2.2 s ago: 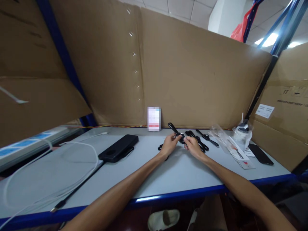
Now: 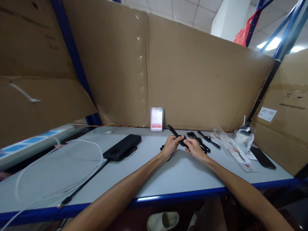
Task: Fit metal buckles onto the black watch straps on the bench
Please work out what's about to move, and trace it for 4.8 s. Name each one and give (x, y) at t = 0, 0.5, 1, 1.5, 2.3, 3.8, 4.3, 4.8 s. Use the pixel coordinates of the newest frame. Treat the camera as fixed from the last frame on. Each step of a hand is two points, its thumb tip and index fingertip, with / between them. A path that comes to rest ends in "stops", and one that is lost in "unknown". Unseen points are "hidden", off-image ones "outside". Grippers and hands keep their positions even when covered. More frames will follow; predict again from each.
black watch with strap: (181, 141) (181, 141) (182, 140) (184, 136) (187, 135) (183, 141) stops
left hand: (185, 136)/(180, 141) (186, 136)/(180, 141) (186, 136)/(179, 142) (166, 128)/(167, 132) (165, 146)/(168, 147) (181, 140)/(183, 140) (182, 141)/(183, 144) (182, 140)/(183, 141)
right hand: (183, 140)/(186, 146) (183, 140)/(186, 146) (184, 139)/(187, 145) (187, 136)/(190, 143) (189, 136)/(192, 142) (185, 141)/(187, 148) stops

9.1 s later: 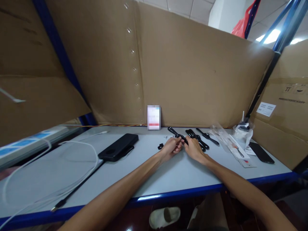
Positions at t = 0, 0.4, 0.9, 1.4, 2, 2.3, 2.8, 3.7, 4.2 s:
left hand: (181, 137)/(183, 142) (178, 142)/(180, 141) (180, 140)/(180, 145) (179, 141)/(180, 141) (177, 139)/(182, 140) (182, 140)/(183, 137) (173, 141)/(183, 136) (172, 129)/(173, 131) (177, 135)/(178, 137)
right hand: (185, 143)/(184, 142) (183, 143)/(183, 142) (182, 144)/(183, 144) (182, 144)/(183, 146) (179, 145)/(183, 145) (179, 146)/(183, 146) (179, 145)/(183, 147) (182, 138)/(184, 144) (183, 137)/(185, 143)

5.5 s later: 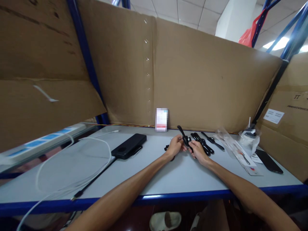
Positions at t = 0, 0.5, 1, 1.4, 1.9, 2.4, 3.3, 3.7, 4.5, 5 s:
left hand: (186, 140)/(184, 140) (185, 140)/(185, 140) (186, 140)/(185, 140) (179, 133)/(180, 135) (188, 142)/(187, 139) (185, 138)/(187, 139) (188, 140)/(185, 140) stops

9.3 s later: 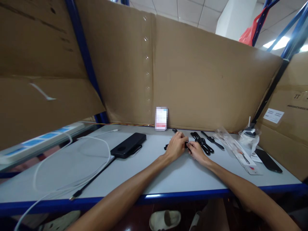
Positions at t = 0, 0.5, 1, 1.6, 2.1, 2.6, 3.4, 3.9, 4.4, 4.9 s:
black watch with strap: (186, 144) (185, 141) (186, 143) (185, 141) (186, 143) (185, 141) (186, 142) (187, 142) (187, 143) (193, 134)
right hand: (185, 143)/(188, 149) (186, 143)/(188, 149) (186, 143)/(188, 149) (185, 142)/(188, 150) (186, 143)/(187, 149) (186, 142)/(188, 149) (186, 142)/(189, 149) (185, 142)/(189, 148) (185, 143)/(188, 148) (195, 135)/(197, 142)

